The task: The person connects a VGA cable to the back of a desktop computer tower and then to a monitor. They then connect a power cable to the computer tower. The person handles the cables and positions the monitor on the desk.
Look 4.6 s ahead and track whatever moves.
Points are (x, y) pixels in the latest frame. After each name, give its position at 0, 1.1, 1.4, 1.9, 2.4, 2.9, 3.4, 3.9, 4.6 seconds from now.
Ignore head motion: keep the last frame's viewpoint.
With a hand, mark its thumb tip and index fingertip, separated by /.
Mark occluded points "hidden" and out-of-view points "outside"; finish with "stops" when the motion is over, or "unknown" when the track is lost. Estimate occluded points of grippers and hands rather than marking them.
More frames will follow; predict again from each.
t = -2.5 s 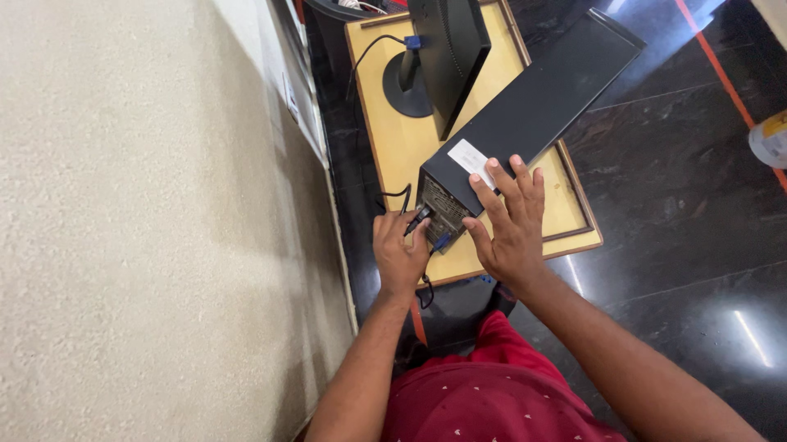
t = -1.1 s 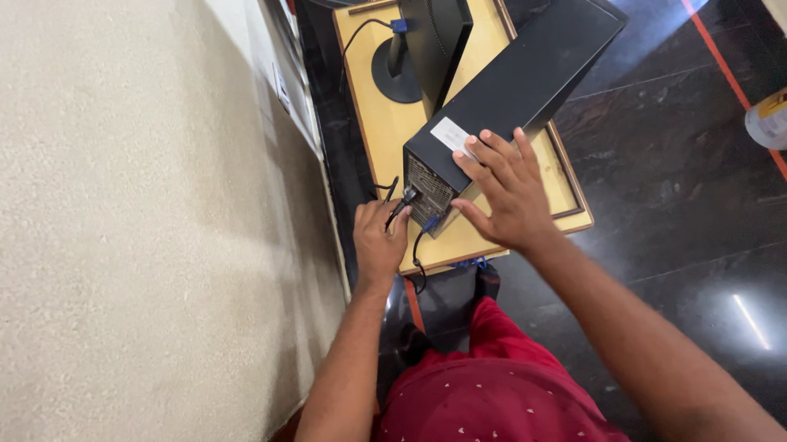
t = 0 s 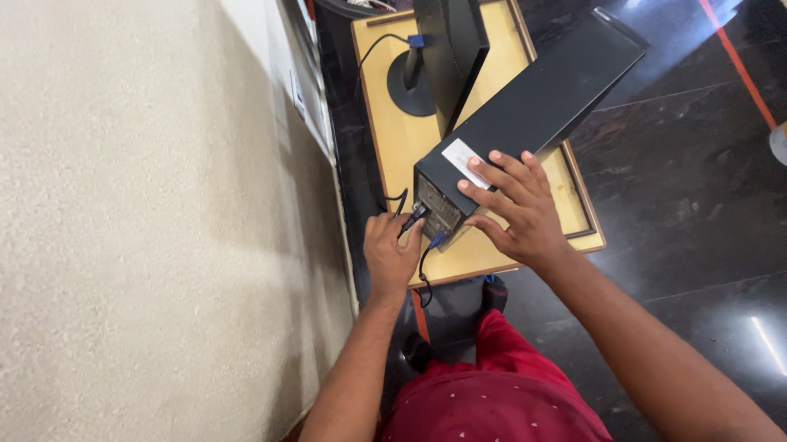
black computer tower: (526, 120) (529, 140) (528, 150) (542, 168) (552, 176) (552, 180) (553, 174) (552, 167) (571, 168)
black power cable: (400, 207) (425, 181) (425, 181) (425, 181) (425, 181) (425, 181) (425, 181) (379, 253) (366, 282)
left hand: (420, 223)/(410, 216) (478, 262)/(411, 182) (487, 253)/(423, 185) (468, 259)/(426, 190) (459, 252)/(428, 175) (465, 247)/(427, 173) (470, 257)/(424, 181) (324, 242)/(323, 222) (333, 296)/(338, 281)
right hand: (465, 223)/(462, 187) (509, 217)/(488, 139) (509, 226)/(485, 145) (503, 243)/(503, 159) (493, 244)/(511, 159) (492, 237)/(511, 157) (495, 239)/(508, 157) (488, 233)/(493, 156) (464, 263)/(473, 217)

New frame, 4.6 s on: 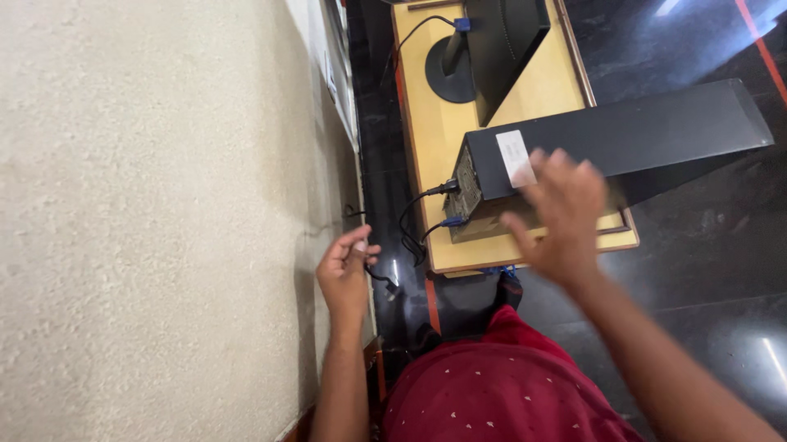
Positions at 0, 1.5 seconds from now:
black power cable: (402, 223) (491, 368)
left hand: (361, 244)/(366, 230) (427, 379)/(418, 370)
right hand: (501, 219)/(518, 170) (513, 362)/(509, 340)

